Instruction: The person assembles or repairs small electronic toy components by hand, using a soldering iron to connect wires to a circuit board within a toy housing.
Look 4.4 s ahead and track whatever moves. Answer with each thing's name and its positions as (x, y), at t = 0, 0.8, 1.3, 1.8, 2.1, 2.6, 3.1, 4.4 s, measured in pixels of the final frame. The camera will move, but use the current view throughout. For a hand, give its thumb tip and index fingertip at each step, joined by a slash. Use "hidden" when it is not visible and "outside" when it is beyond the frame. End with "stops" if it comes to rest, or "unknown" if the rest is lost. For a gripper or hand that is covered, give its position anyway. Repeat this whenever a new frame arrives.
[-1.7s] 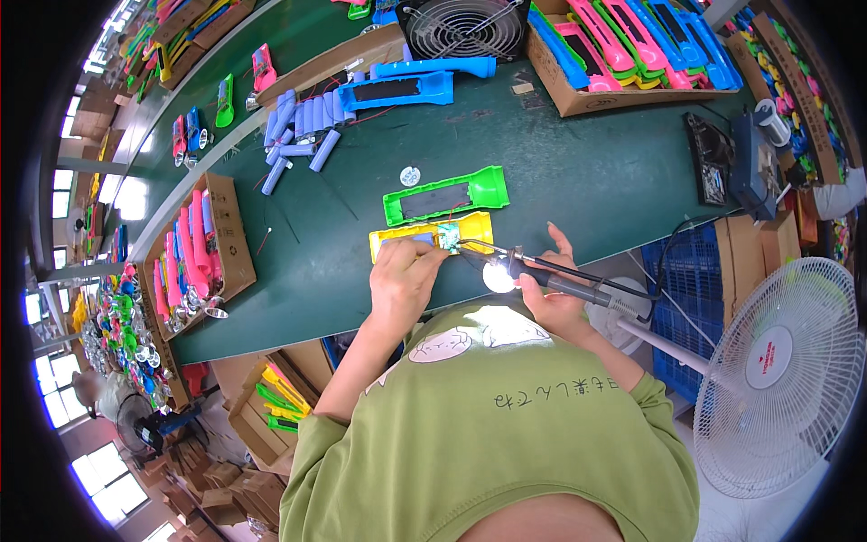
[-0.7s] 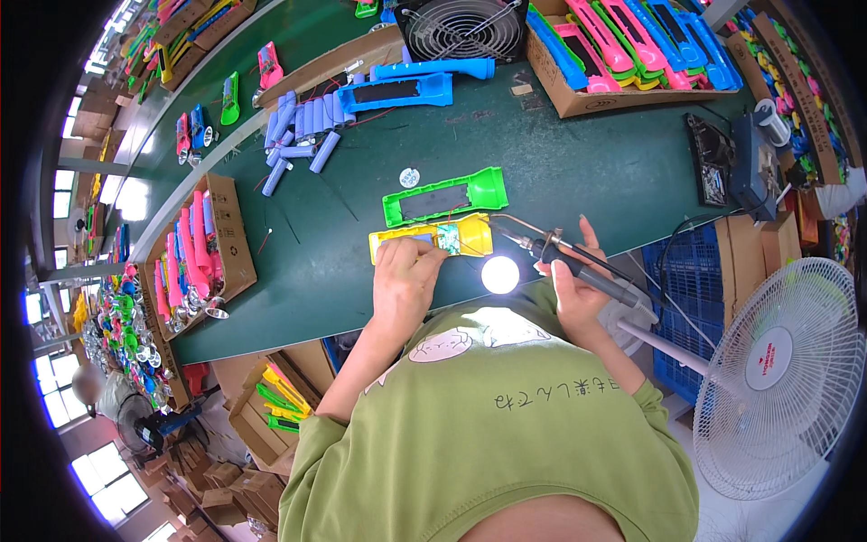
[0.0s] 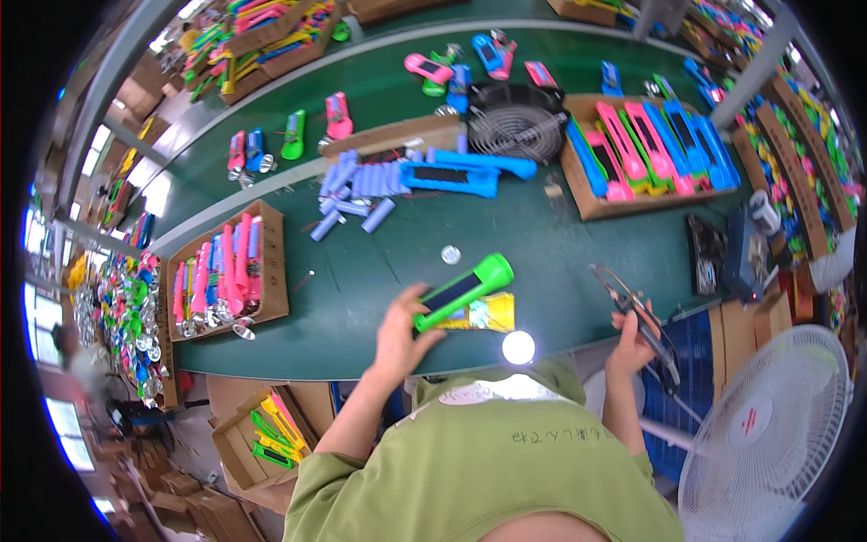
soldering iron: (639, 325) (636, 304) (630, 300) (687, 165) (693, 158) (591, 293) (555, 322) (572, 303)
yellow flashlight housing with circuit board: (469, 314) (326, 94) (348, 100) stops
green cover with solar panel: (461, 291) (309, 94) (334, 97) stops
green flashlight housing with circuit board: (293, 135) (293, 135) (293, 135) (301, 175) (461, 317) (466, 318) stops
blue cover with solar panel: (684, 137) (684, 137) (684, 137) (684, 137) (683, 132) (543, 255) (501, 294) (500, 298)
left hand: (436, 325)/(423, 304) (325, 107)/(303, 114) (299, 134)/(292, 120) (276, 155)/(270, 149) (433, 302)/(425, 293) (502, 323)/(513, 315) (456, 286)/(457, 281) (456, 295)/(459, 294)
right hand: (630, 316)/(641, 304) (628, 294)/(641, 286) (617, 293)/(627, 283) (678, 169)/(690, 146) (690, 161)/(694, 138) (582, 295)/(594, 273) (544, 324)/(548, 302) (558, 307)/(565, 290)

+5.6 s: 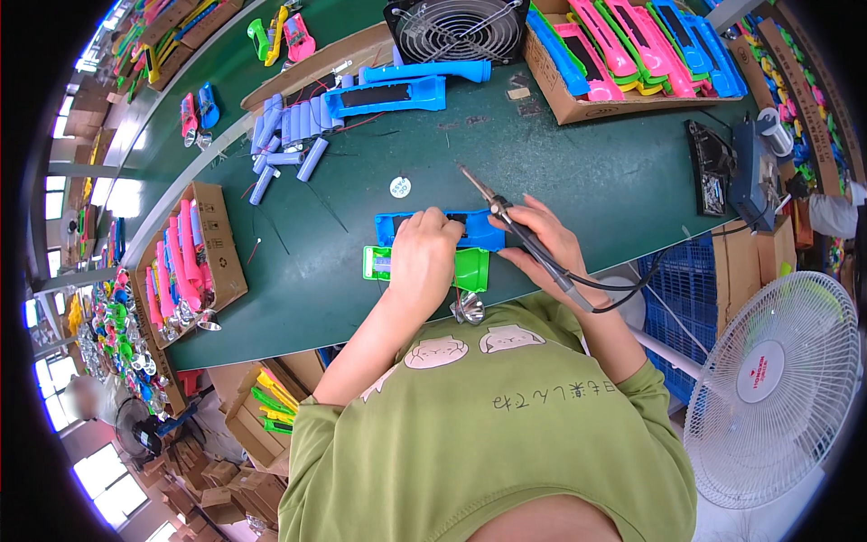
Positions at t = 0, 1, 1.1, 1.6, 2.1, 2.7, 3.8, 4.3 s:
soldering iron: (526, 238) (548, 223) (548, 225) (504, 258) (525, 217) (553, 270) (557, 266) (563, 270)
green flashlight housing with circuit board: (425, 267) (425, 267) (425, 267) (427, 265) (447, 232) (441, 235) stops
blue cover with solar panel: (440, 229) (440, 227) (440, 227) (440, 224) (449, 193) stops
left hand: (454, 238)/(460, 230) (450, 229)/(449, 228) (451, 228)/(449, 228) (450, 229)/(450, 226) (422, 256)/(432, 244) (458, 248)/(457, 243) (446, 245)/(441, 242) (444, 246)/(440, 240)
right hand: (504, 252)/(511, 213) (536, 226)/(538, 214) (535, 230)/(538, 217) (479, 290)/(492, 233) (500, 252)/(510, 195) (535, 274)/(543, 255) (538, 267)/(546, 247) (545, 269)/(556, 254)

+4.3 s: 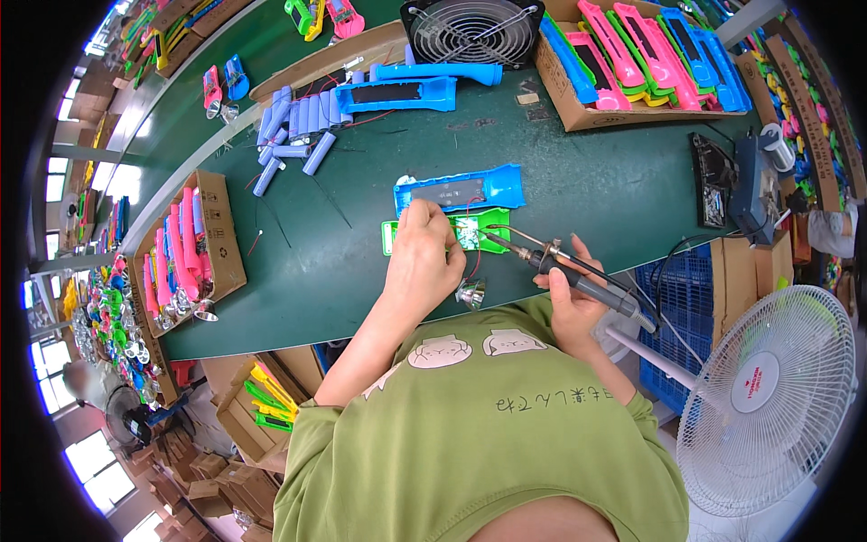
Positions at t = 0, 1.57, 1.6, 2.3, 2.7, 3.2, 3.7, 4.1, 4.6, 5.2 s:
soldering iron: (566, 275) (562, 283) (562, 283) (576, 276) (614, 258) (649, 246) (632, 225) (627, 218) (621, 225) (660, 59)
green flashlight housing with circuit board: (447, 233) (447, 233) (447, 233) (447, 233) (447, 233) (453, 245) (202, 57) (203, 62) (204, 71) (206, 90)
blue cover with solar panel: (458, 191) (458, 191) (458, 191) (458, 191) (459, 186) (455, 223) (192, 59) (191, 88) (202, 92) (202, 92)
pink flashlight housing with circuit board: (211, 88) (211, 88) (211, 88) (211, 88) (211, 88) (211, 88) (211, 88) (211, 88) (203, 27) (428, 263)
left hand: (449, 245)/(445, 240) (450, 270)/(461, 255) (450, 270)/(461, 256) (452, 266)/(462, 252) (396, 187)/(405, 166) (427, 257)/(410, 237) (202, 84)/(181, 88) (223, 93)/(208, 80) (233, 67)/(230, 42) (480, 298)/(488, 251)
right hand: (548, 273)/(560, 259) (540, 281)/(550, 270) (540, 281)/(549, 270) (557, 270)/(566, 256) (601, 254)/(611, 242) (635, 235)/(646, 224) (617, 215)/(626, 205) (613, 212)/(621, 204) (609, 215)/(619, 200) (655, 64)/(664, 40)

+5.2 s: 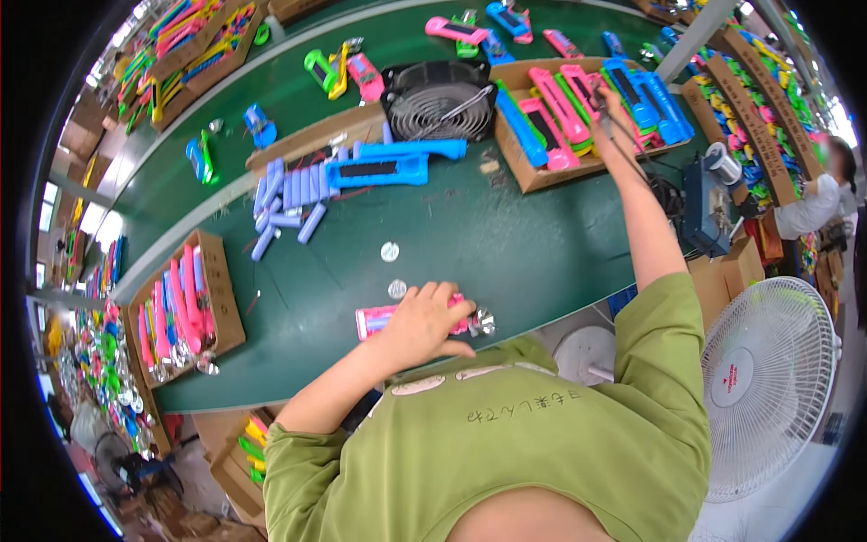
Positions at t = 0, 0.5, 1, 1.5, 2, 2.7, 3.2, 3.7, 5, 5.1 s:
soldering iron: (603, 111) (623, 225) (554, 138) (601, 220) (511, 300) (488, 276) (522, 291) (519, 289) (517, 281) (517, 281)
pink cover with solar panel: (584, 98) (566, 158) (612, 119) stops
blue cover with solar panel: (520, 126) (520, 126) (513, 119) (515, 160) (441, 292) (440, 292) (442, 291) (448, 291) (419, 291) (419, 291)
left hand: (461, 347)/(464, 305) (414, 294)/(422, 284) (401, 297)/(403, 282) (393, 298)/(394, 289) (393, 292)/(394, 292) (393, 291)/(397, 290) (393, 293)/(397, 292) (415, 308)/(422, 300) unknown
right hand: (599, 117)/(606, 92) (607, 202)/(631, 185) (526, 148)/(542, 115) (559, 215)/(581, 184) (492, 309)/(492, 289) (470, 279)/(470, 275) (503, 292)/(508, 273) (496, 307)/(507, 269) (502, 285)/(503, 275) (501, 284)/(502, 274)

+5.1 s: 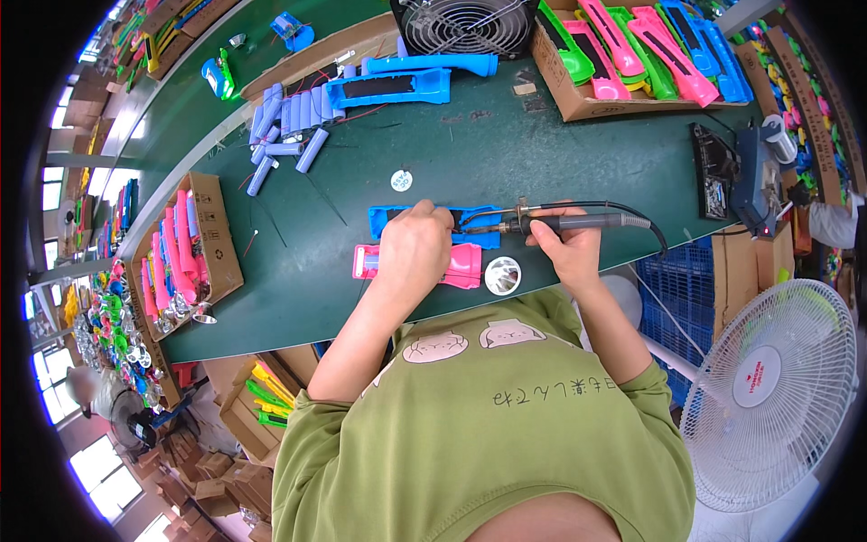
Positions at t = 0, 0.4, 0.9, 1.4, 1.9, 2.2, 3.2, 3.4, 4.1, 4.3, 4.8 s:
soldering iron: (549, 224) (556, 232) (494, 258) (516, 222) (558, 279) (553, 274) (558, 276) (552, 273) (559, 275) (560, 280) (558, 282)
pink flashlight housing with circuit board: (417, 264) (417, 264) (418, 266) (438, 239) stops
blue cover with solar panel: (433, 226) (433, 226) (434, 223) (442, 200) stops
right hand: (531, 226)/(532, 213) (536, 237)/(539, 221) (471, 294)/(479, 229) (490, 255)/(487, 196) (537, 282)/(548, 262) (530, 275)/(536, 258) (533, 275)/(537, 260) (528, 275)/(534, 256) (535, 272)/(542, 254) (536, 277)/(544, 259) (534, 281)/(545, 264)

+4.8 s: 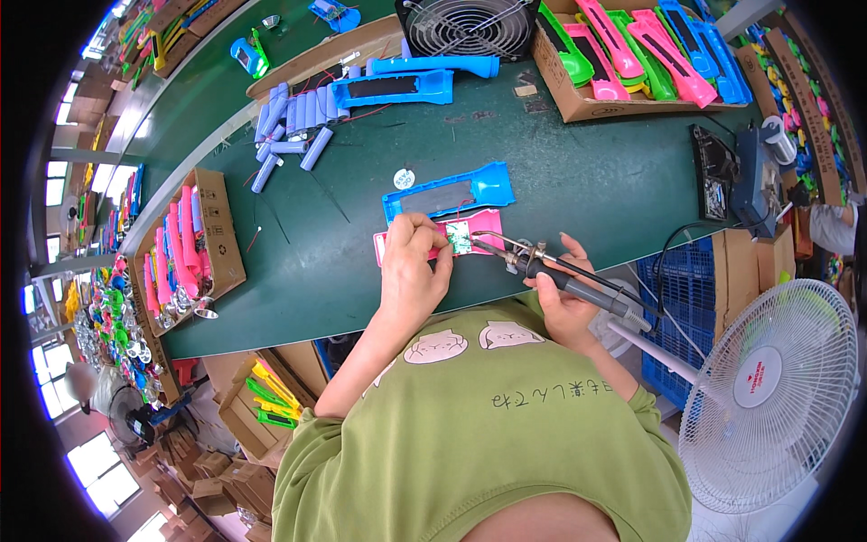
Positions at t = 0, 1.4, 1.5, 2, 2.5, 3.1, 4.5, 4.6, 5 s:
soldering iron: (558, 280) (556, 283) (555, 282) (563, 280) (555, 279) (614, 261) (724, 151) (739, 137) (722, 111)
pink flashlight housing with circuit board: (439, 237) (439, 237) (439, 237) (439, 237) (439, 237) (439, 237) (248, 44) (238, 58) (238, 58)
blue cover with solar panel: (448, 195) (448, 195) (448, 195) (448, 195) (448, 195) (455, 193) (237, 54) stops
left hand: (442, 251)/(439, 246) (444, 269)/(452, 254) (445, 268)/(453, 255) (445, 263)/(452, 256) (447, 267)/(454, 256) (407, 217)/(412, 195) (260, 75)/(236, 84) (246, 81)/(227, 89) (148, 230)/(144, 239)
right hand: (534, 279)/(545, 263) (533, 281)/(541, 269) (533, 280)/(540, 266) (535, 278)/(542, 262) (530, 277)/(536, 262) (597, 253)/(605, 238) (715, 150)/(725, 138) (720, 114)/(737, 102) (698, 96)/(707, 80)

